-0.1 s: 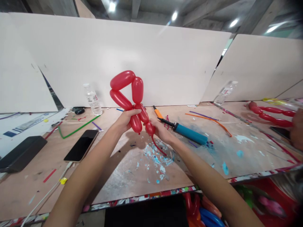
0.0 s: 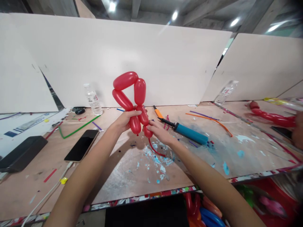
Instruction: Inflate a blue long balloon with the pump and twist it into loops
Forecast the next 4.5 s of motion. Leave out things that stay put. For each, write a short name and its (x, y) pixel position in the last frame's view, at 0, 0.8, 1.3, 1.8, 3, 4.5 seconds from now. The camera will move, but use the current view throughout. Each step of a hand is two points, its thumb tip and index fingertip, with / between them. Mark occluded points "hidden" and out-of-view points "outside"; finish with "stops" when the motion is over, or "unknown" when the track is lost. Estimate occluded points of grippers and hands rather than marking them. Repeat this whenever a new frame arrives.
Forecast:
red long balloon: (125, 81) (126, 81) (117, 72) (120, 75) (121, 79) (146, 80)
left hand: (142, 112)/(144, 108) (142, 111)/(142, 109) (141, 103)/(138, 100) (135, 101)/(134, 96) (135, 104)/(137, 103) (121, 102)/(119, 99)
right hand: (146, 126)/(145, 126) (147, 120)/(147, 131) (143, 110)/(143, 118) (139, 117)/(141, 123) (141, 121)/(144, 123) (169, 100)/(173, 100)

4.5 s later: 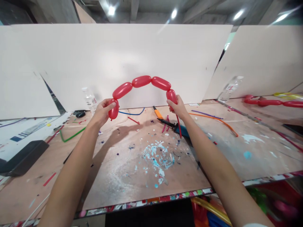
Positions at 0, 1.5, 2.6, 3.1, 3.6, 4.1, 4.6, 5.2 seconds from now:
red long balloon: (142, 81) (137, 76) (136, 89) (134, 84) (113, 97) (112, 97) (110, 111) (141, 121)
left hand: (117, 104)/(115, 101) (116, 101)/(119, 102) (114, 105)/(103, 92) (126, 112)/(126, 106) (123, 103)/(123, 98) (120, 103)/(117, 102) (104, 100)/(101, 100) (119, 106)/(119, 109)
right hand: (167, 100)/(172, 100) (158, 108)/(162, 106) (158, 108)/(162, 107) (157, 112)/(158, 109) (149, 134)/(149, 129) (150, 124)/(148, 119) (158, 118)/(155, 112) (160, 100)/(159, 103)

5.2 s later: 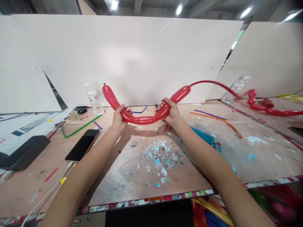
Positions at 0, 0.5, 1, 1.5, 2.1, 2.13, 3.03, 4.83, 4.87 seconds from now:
red long balloon: (144, 120) (143, 135) (145, 132) (144, 133) (133, 105) (133, 105) (122, 113) (115, 119) (115, 119)
left hand: (123, 103)/(122, 107) (132, 104)/(132, 110) (131, 103)/(135, 111) (140, 107)/(140, 118) (138, 113)/(134, 100) (139, 114)/(135, 101) (143, 115)/(145, 116) (99, 93)/(85, 78) (108, 96)/(99, 84)
right hand: (165, 99)/(164, 102) (160, 103)/(166, 111) (173, 93)/(165, 98) (153, 102)/(151, 108) (161, 99)/(158, 101) (160, 100)/(157, 102) (149, 110)/(150, 113) (152, 125)/(151, 117) (150, 127)/(148, 119)

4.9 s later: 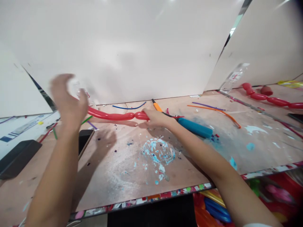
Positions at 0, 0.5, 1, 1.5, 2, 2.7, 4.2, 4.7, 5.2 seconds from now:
red long balloon: (108, 117) (76, 129) (75, 124) (74, 119) (84, 117) (89, 114) (87, 115) (87, 110) (100, 122)
orange utility knife: (157, 107) (157, 107) (157, 107) (151, 106) (153, 127) (154, 125) (153, 129) (162, 125) (162, 125)
blue balloon hand pump: (195, 127) (195, 127) (206, 119) (240, 112) stops
left hand: (94, 93)/(82, 79) (130, 131)/(132, 130) unknown
right hand: (146, 123)/(143, 115) (143, 123)/(144, 125) (164, 106)/(168, 103) (156, 112)/(154, 109) (163, 139)/(150, 128) (162, 138)/(150, 129) (161, 137)/(154, 130) (136, 123)/(137, 125) (141, 105)/(140, 110)

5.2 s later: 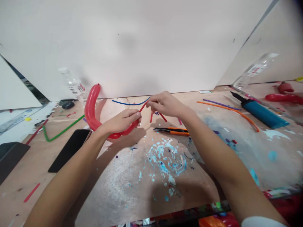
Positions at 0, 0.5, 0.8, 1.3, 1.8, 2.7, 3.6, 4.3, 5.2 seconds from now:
red long balloon: (97, 126) (103, 128) (101, 133) (100, 136) (100, 135) (99, 135) (100, 135) (100, 135) (103, 131)
left hand: (142, 114)/(140, 123) (142, 114)/(141, 123) (142, 117)/(140, 125) (142, 121)/(141, 130) (142, 121)/(140, 130) (141, 123)/(140, 132) (143, 125)/(137, 131) (139, 121)/(138, 128) (141, 125)/(139, 132)
right hand: (149, 104)/(147, 110) (153, 106)/(151, 110) (152, 109)/(152, 114) (148, 118)/(147, 120) (148, 119)/(146, 121) (147, 122)/(146, 124) (148, 118)/(147, 122) (142, 121)/(145, 126) (142, 122)/(147, 131)

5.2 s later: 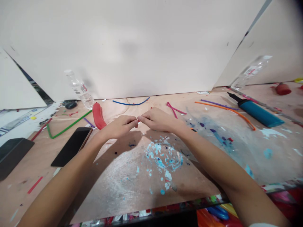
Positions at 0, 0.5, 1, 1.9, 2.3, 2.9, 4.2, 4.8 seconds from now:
red long balloon: (103, 126) (103, 127) (104, 126) (103, 127) (100, 130) (98, 132) (131, 116) (132, 112)
left hand: (139, 121)/(136, 128) (139, 122)/(136, 129) (140, 122)/(135, 130) (137, 123)/(130, 129) (136, 123)/(130, 129) (136, 124)/(130, 130) (130, 122)/(123, 129) (129, 117)/(124, 125)
right hand: (139, 118)/(145, 127) (138, 119)/(145, 128) (139, 119)/(148, 126) (143, 116)/(154, 120) (143, 117)/(154, 120) (143, 117)/(153, 120) (161, 93)/(174, 99) (164, 90)/(175, 98)

